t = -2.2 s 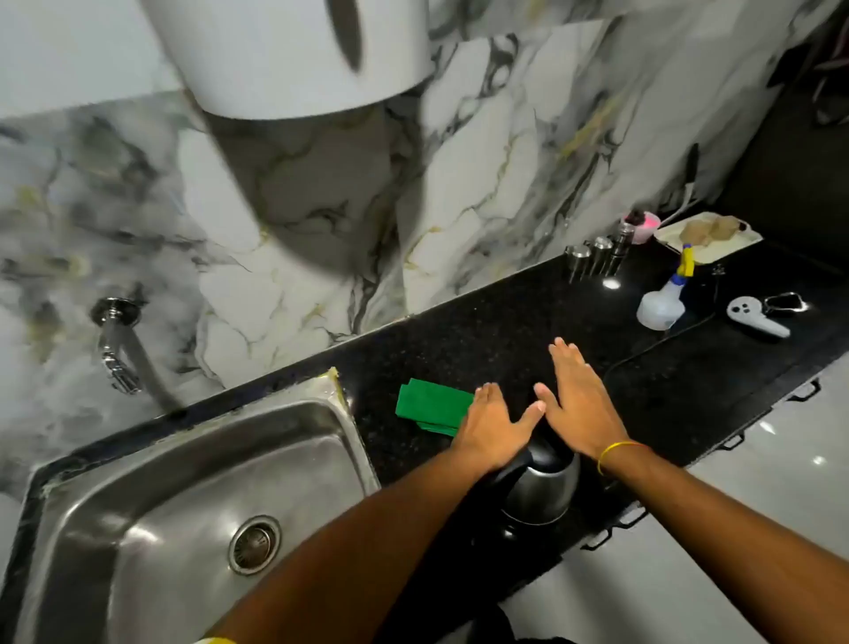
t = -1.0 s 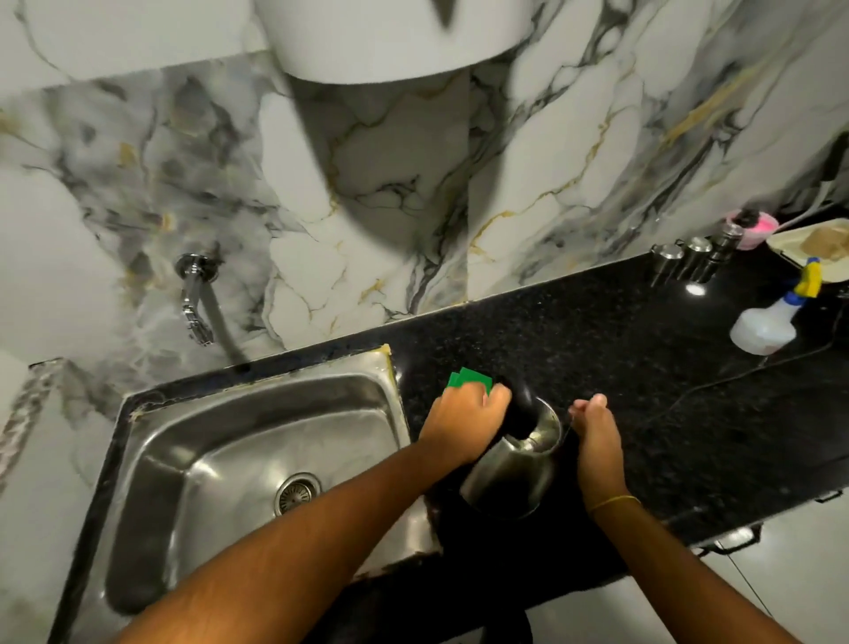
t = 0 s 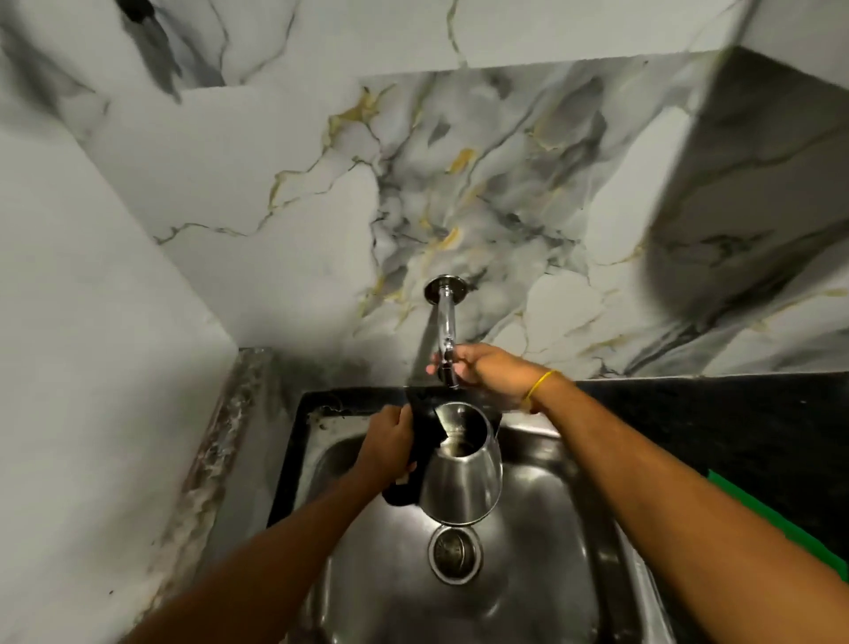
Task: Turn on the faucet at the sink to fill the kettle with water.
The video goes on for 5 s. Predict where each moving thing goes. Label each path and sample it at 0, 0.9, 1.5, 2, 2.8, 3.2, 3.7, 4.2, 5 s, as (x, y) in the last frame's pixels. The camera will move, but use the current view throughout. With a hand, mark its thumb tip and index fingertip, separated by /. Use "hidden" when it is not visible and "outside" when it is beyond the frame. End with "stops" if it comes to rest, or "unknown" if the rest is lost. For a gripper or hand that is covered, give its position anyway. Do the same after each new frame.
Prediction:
steel electric kettle with black lid: (456, 465) (446, 436) (457, 433) (467, 434) (463, 438) stops
left hand: (408, 400)/(409, 439) (405, 388)/(401, 416) (417, 382)/(414, 425) (417, 384)/(421, 420) (419, 387)/(421, 418) (419, 389)/(429, 425) (418, 391)/(423, 417) (420, 392)/(423, 430) (422, 391)/(431, 428)
right hand: (465, 377)/(436, 366) (464, 379)/(436, 373) (466, 381)/(466, 366) (511, 420)/(492, 417) (514, 405)/(484, 412) stops

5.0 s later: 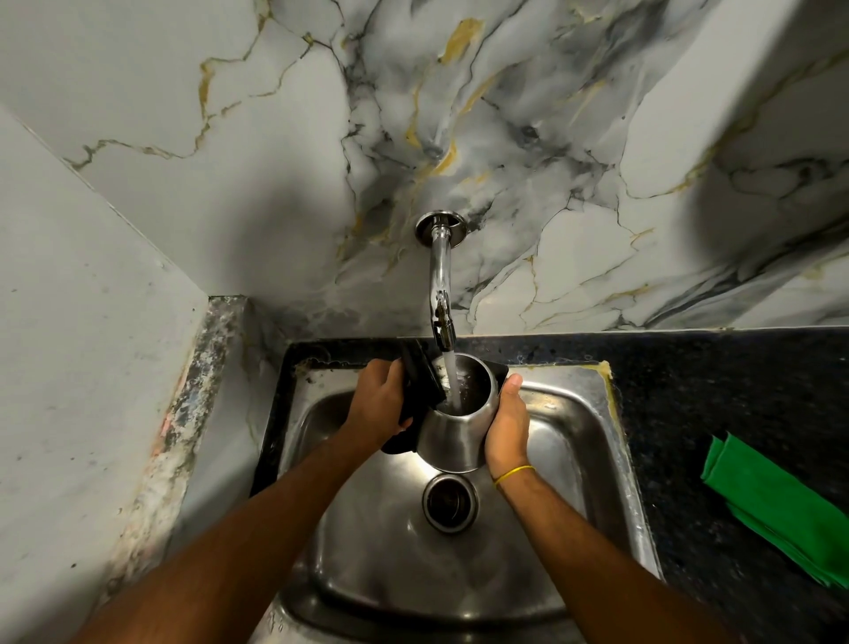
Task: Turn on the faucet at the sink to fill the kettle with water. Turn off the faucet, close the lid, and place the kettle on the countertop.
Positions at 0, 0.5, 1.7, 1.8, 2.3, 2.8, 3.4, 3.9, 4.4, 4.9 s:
steel electric kettle with black lid: (454, 413) (453, 417) (446, 426) (444, 426) (448, 427) (449, 417) (451, 413) (471, 433) (515, 484) (633, 542)
left hand: (405, 355)/(415, 395) (405, 362)/(410, 399) (401, 361)/(414, 398) (401, 361)/(410, 401) (405, 365)/(411, 400) (401, 360)/(408, 403) (404, 358)/(404, 399) (419, 372)/(417, 421) (489, 423)/(467, 448) (656, 499)/(585, 502)
right hand: (515, 373)/(480, 377) (513, 379)/(479, 382) (424, 337)/(436, 316) (424, 335)/(433, 323) (432, 334)/(435, 331) (445, 333)/(426, 326) (472, 324)/(457, 321) (527, 400)/(484, 422) (576, 439)/(521, 439) (701, 503)/(641, 482)

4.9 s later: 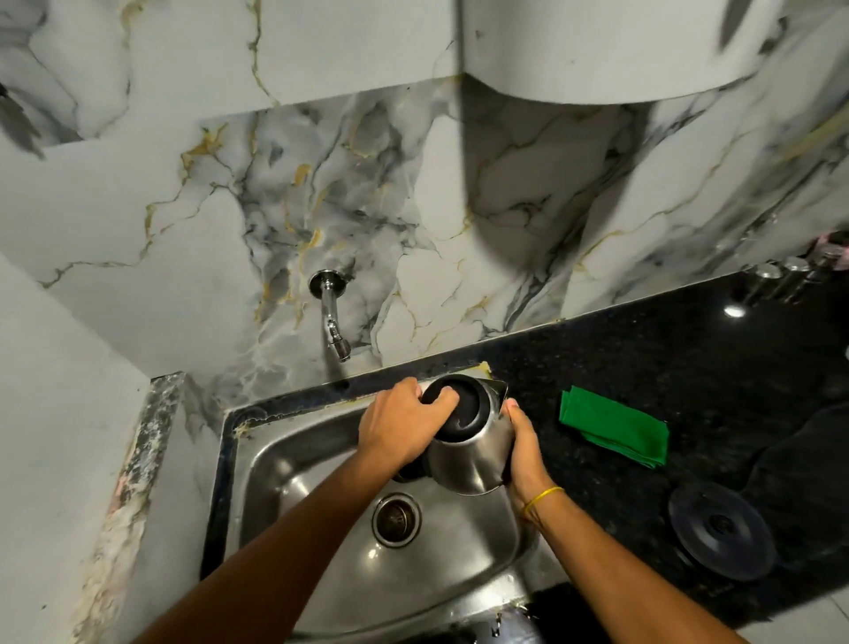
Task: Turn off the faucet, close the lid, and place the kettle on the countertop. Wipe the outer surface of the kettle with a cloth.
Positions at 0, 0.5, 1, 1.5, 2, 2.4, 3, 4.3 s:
steel electric kettle with black lid: (466, 436) (619, 467) (706, 474) (651, 478) (644, 479) (635, 486) (624, 479) (624, 474)
green cloth: (614, 426) (614, 426) (614, 426) (597, 412) (591, 416) (715, 464) (611, 522) (639, 435)
left hand: (449, 388)/(422, 411) (632, 410)/(575, 431) (741, 438)/(662, 445) (634, 440)/(590, 466) (624, 444)/(582, 468) (630, 495)/(587, 472) (614, 481)/(584, 463) (595, 483)/(584, 471)
right hand: (505, 403)/(479, 410) (662, 430)/(610, 438) (732, 435)/(677, 451) (648, 421)/(647, 410) (625, 434)/(633, 436) (704, 484)/(730, 475) (620, 564)/(608, 534) (677, 486)/(663, 460)

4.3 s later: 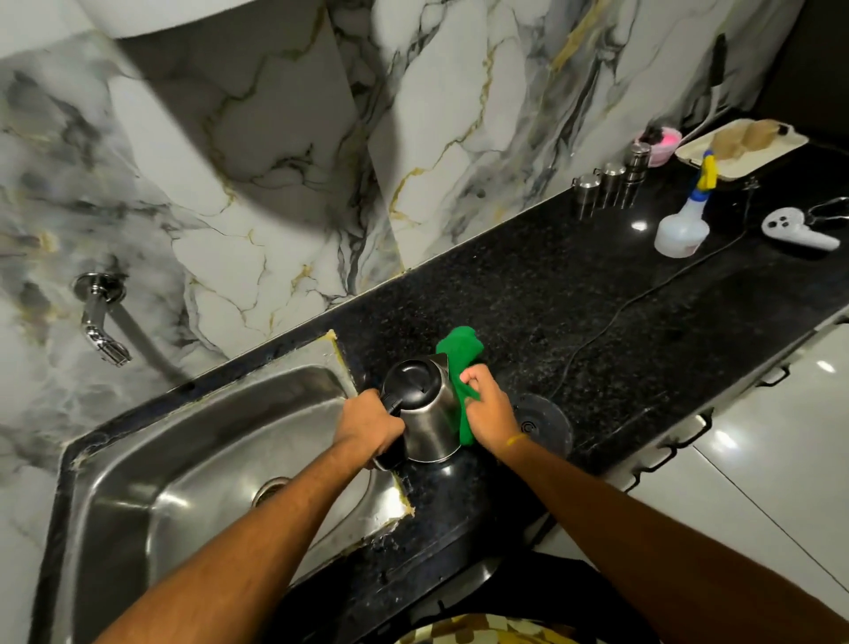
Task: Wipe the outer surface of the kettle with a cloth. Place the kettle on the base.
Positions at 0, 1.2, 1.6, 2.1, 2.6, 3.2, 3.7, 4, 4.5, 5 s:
steel electric kettle with black lid: (423, 409) (436, 424) (437, 432) (446, 434) (444, 443) (426, 441) (424, 442) (425, 439) (426, 438) (432, 457)
green cloth: (462, 368) (432, 373) (380, 397) (421, 389) (408, 386) (421, 368) (453, 395) (448, 373) (458, 376) (458, 376)
left hand: (391, 424)/(387, 416) (385, 435)/(386, 411) (390, 453)/(386, 426) (404, 453)/(400, 422) (398, 410)/(404, 400) (396, 386)/(397, 387) (394, 393)/(399, 389) (396, 397)/(400, 388) (373, 413)/(375, 410) (411, 431)/(382, 452)
right hand: (477, 409)/(463, 388) (468, 391)/(449, 380) (431, 392)/(406, 392) (454, 387)/(431, 388) (443, 397)/(427, 393) (449, 397)/(428, 388) (478, 401)/(460, 393) (463, 361)/(440, 346) (481, 440)/(467, 413) (426, 511)/(468, 428)

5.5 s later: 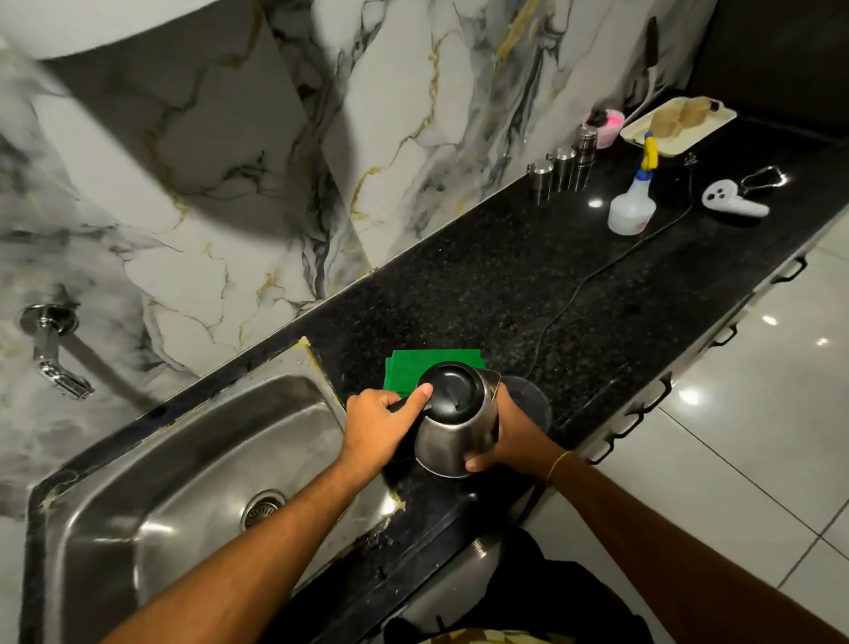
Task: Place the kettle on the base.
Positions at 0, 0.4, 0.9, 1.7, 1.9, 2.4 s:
steel electric kettle with black lid: (455, 417) (507, 379) (512, 386) (511, 389) (514, 388) (517, 394)
left hand: (429, 387)/(387, 426) (479, 352)/(448, 400) (484, 362)/(459, 409) (484, 373)/(465, 424) (493, 376)/(470, 427) (497, 378)/(469, 416)
right hand: (468, 471)/(473, 387) (530, 422)/(509, 341) (539, 426)/(512, 357) (546, 429)/(508, 357) (549, 426)/(508, 353) (546, 442)/(518, 364)

